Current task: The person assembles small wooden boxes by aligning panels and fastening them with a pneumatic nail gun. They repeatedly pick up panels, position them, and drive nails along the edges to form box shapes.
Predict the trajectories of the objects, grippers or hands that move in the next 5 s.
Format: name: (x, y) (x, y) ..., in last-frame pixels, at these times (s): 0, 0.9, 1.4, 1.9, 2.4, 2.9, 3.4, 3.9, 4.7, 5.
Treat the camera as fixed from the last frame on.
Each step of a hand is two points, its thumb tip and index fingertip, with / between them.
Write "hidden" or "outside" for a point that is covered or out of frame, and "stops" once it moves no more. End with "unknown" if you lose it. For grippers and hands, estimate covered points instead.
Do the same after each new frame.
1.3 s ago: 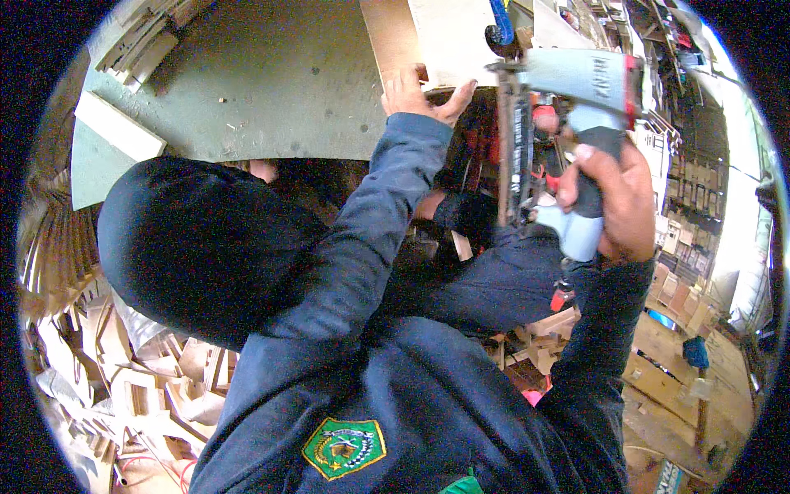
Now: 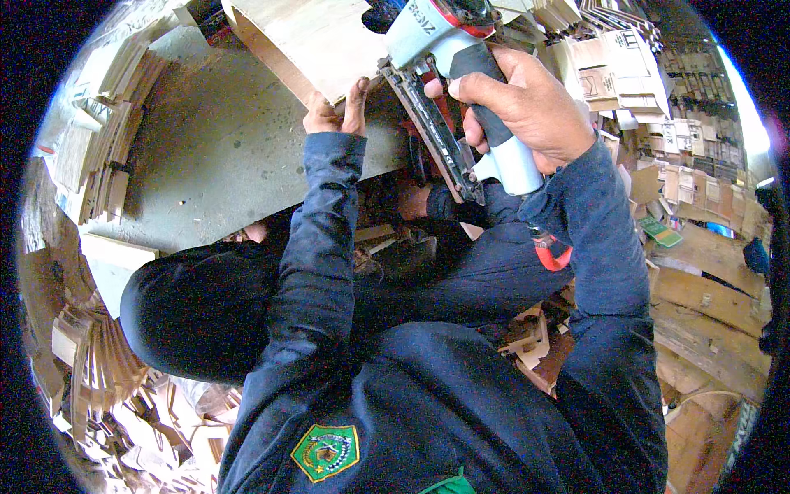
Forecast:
grey pneumatic nail gun: (459, 80) (467, 74) (533, 54) (442, 62) (286, 86) (274, 103) (273, 114) (277, 94) (392, 39) (336, 55)
notched plywood box: (315, 43) (317, 44) (277, 60) (276, 67) hidden hidden hidden hidden (253, 101) (260, 101)
left hand: (359, 84)/(351, 82) (362, 82)/(356, 78) (251, 119)/(237, 106) (268, 150)/(194, 112) unknown
right hand: (448, 83)/(450, 88) (464, 72)/(466, 78) (534, 71)/(530, 49) (476, 96)/(445, 47) (350, 101)/(290, 87) (325, 107)/(267, 97) (322, 122)/(264, 113) (327, 100)/(268, 82) (427, 75)/(407, 59) (385, 91)/(349, 63)

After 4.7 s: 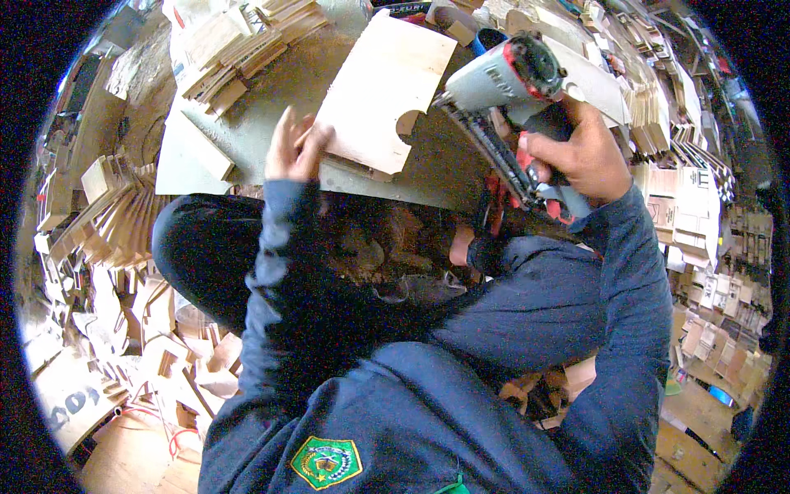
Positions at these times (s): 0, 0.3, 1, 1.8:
grey pneumatic nail gun: (512, 101) (469, 93) (466, 84) (568, 86)
left hand: (341, 132)/(294, 104) (375, 104)/(375, 100) (379, 98)/(389, 92) (367, 99)/(378, 96)
right hand: (526, 139)/(517, 121) (492, 137)/(474, 103) (487, 122)/(470, 97) (569, 106)/(568, 91)

